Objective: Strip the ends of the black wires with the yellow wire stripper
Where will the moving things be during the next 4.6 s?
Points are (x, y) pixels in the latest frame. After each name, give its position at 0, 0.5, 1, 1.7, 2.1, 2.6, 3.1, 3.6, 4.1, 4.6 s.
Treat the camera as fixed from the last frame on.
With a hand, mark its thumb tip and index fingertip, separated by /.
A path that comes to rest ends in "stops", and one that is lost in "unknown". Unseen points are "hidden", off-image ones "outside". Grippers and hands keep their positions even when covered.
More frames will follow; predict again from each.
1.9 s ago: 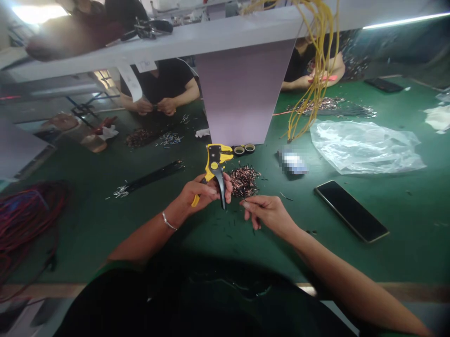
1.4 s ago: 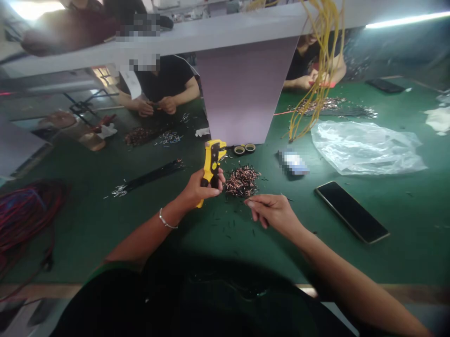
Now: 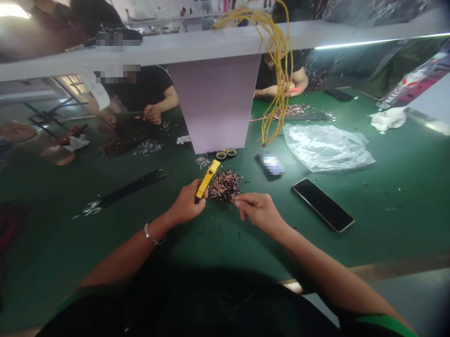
yellow and black wire stripper: (207, 180) (205, 184) (208, 185) (213, 190) (217, 195) (217, 195) (215, 195) (216, 195) (217, 198) (218, 198)
thin black wire: (242, 201) (248, 192) (250, 193) (244, 203) (242, 204) (241, 206) stops
left hand: (205, 201)/(206, 195) (203, 208)/(214, 195) (197, 214)/(219, 194) (204, 220)/(225, 199) (207, 224)/(228, 204) (206, 225)/(227, 206) (204, 224)/(223, 208) (204, 226)/(226, 206) (208, 228)/(228, 208) (210, 228)/(227, 208)
right hand: (235, 203)/(231, 209) (243, 193)/(238, 194) (244, 194)/(238, 194) (240, 203)/(231, 202) (239, 204)/(228, 202) (237, 206)/(227, 204) (238, 206)/(227, 207) (238, 206)/(227, 206) (237, 207)/(227, 210) (238, 207)/(229, 215)

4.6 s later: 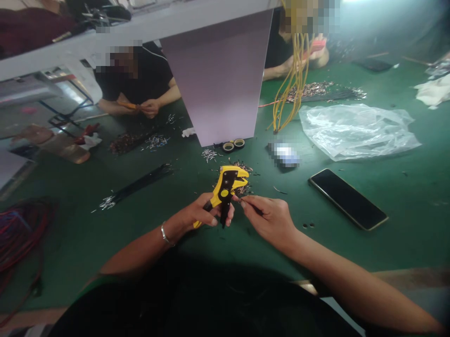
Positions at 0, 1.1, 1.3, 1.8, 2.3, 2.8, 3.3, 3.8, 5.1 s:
thin black wire: (248, 203) (247, 205) (247, 206) (247, 206) (246, 205) (247, 205) (248, 204) (251, 196) (254, 188)
left hand: (216, 225)/(234, 204) (222, 225)/(233, 209) (224, 226)/(232, 212) (225, 222)/(232, 210) (227, 220)/(231, 211) (231, 218)/(229, 211) (229, 214)/(227, 207) (211, 216)/(230, 202) (208, 227)/(229, 216)
right hand: (246, 203)/(236, 210) (243, 203)/(236, 215) (243, 203)/(237, 216) (242, 203)/(237, 219) (243, 204)/(239, 217) (242, 204)/(240, 217) (242, 202)/(239, 214) (247, 196)/(237, 199) (251, 191)/(247, 202)

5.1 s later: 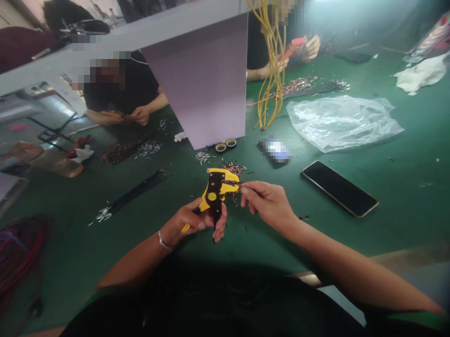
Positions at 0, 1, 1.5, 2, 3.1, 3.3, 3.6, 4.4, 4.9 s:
yellow and black wire stripper: (212, 197) (212, 196) (211, 195) (211, 196) (208, 188) (208, 190) (212, 194) stops
left hand: (203, 229)/(224, 217) (214, 226)/(222, 218) (217, 224)/(220, 216) (218, 225)/(220, 218) (205, 219)/(220, 204) (204, 221)/(220, 207) (204, 228)/(223, 215) (211, 227)/(225, 218) (215, 225)/(222, 219)
right hand: (243, 190)/(241, 201) (243, 189)/(237, 194) (242, 187)/(238, 193) (240, 189)/(238, 198) (240, 190)/(236, 199) (244, 187)/(236, 193) (244, 189)/(237, 197) (246, 191)/(237, 195) (244, 189)/(236, 189)

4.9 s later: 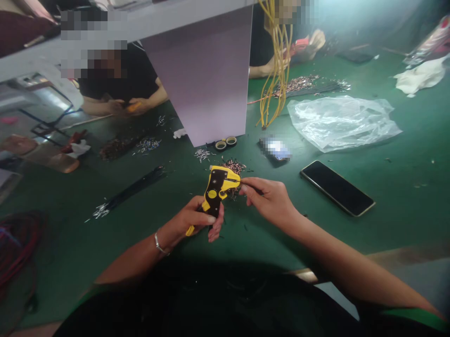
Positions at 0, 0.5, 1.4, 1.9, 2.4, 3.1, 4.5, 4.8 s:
yellow and black wire stripper: (212, 195) (211, 190) (206, 184) (201, 178) (197, 177) (193, 175) (220, 198) (220, 197)
thin black wire: (247, 185) (247, 185) (245, 189) (245, 195) (241, 200) (252, 186) (241, 203) (240, 203)
left hand: (215, 223)/(222, 217) (217, 220)/(217, 215) (206, 215)/(218, 200) (201, 209)/(217, 190) (200, 207)/(215, 188) (196, 206)/(212, 187) (216, 229)/(228, 212) (219, 226)/(229, 212)
right hand: (245, 187)/(236, 187) (243, 187)/(237, 193) (241, 190)/(234, 195) (238, 196)/(238, 207) (234, 202)/(233, 212) (242, 189)/(242, 198) (237, 201)/(233, 208) (235, 203)/(232, 211)

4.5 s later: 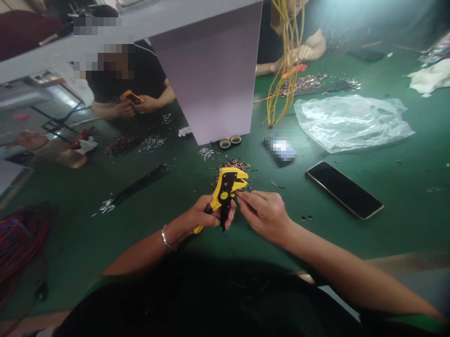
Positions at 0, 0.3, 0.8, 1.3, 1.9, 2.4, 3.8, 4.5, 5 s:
yellow and black wire stripper: (224, 196) (224, 195) (224, 196) (224, 193) (220, 190) (221, 194) (218, 183) (221, 188) (213, 182)
thin black wire: (245, 201) (244, 202) (243, 203) (245, 202) (244, 200) (244, 203) (252, 184) stops
left hand: (220, 226)/(232, 210) (223, 224)/(233, 210) (230, 220)/(230, 211) (228, 214)/(225, 209) (220, 220)/(231, 206) (227, 221)/(231, 208) (218, 218)/(234, 189) (222, 230)/(232, 216) (209, 221)/(226, 189)
right hand: (241, 199)/(237, 206) (239, 201)/(236, 210) (239, 202)/(236, 210) (238, 199)/(231, 202) (240, 199)/(231, 205) (238, 201)/(235, 214) (247, 186)/(242, 180) (246, 183)/(245, 180) (246, 185)/(245, 184)

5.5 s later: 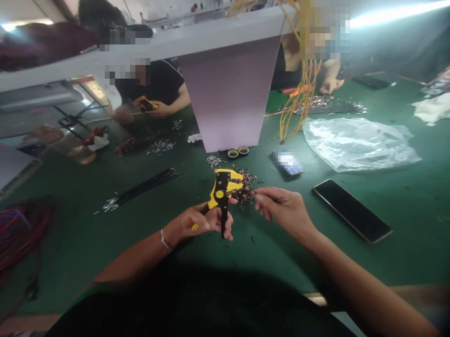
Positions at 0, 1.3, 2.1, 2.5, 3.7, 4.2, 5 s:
left hand: (209, 230)/(235, 205) (205, 231)/(234, 216) (206, 233)/(233, 219) (206, 233)/(232, 220) (205, 234)/(226, 224) stops

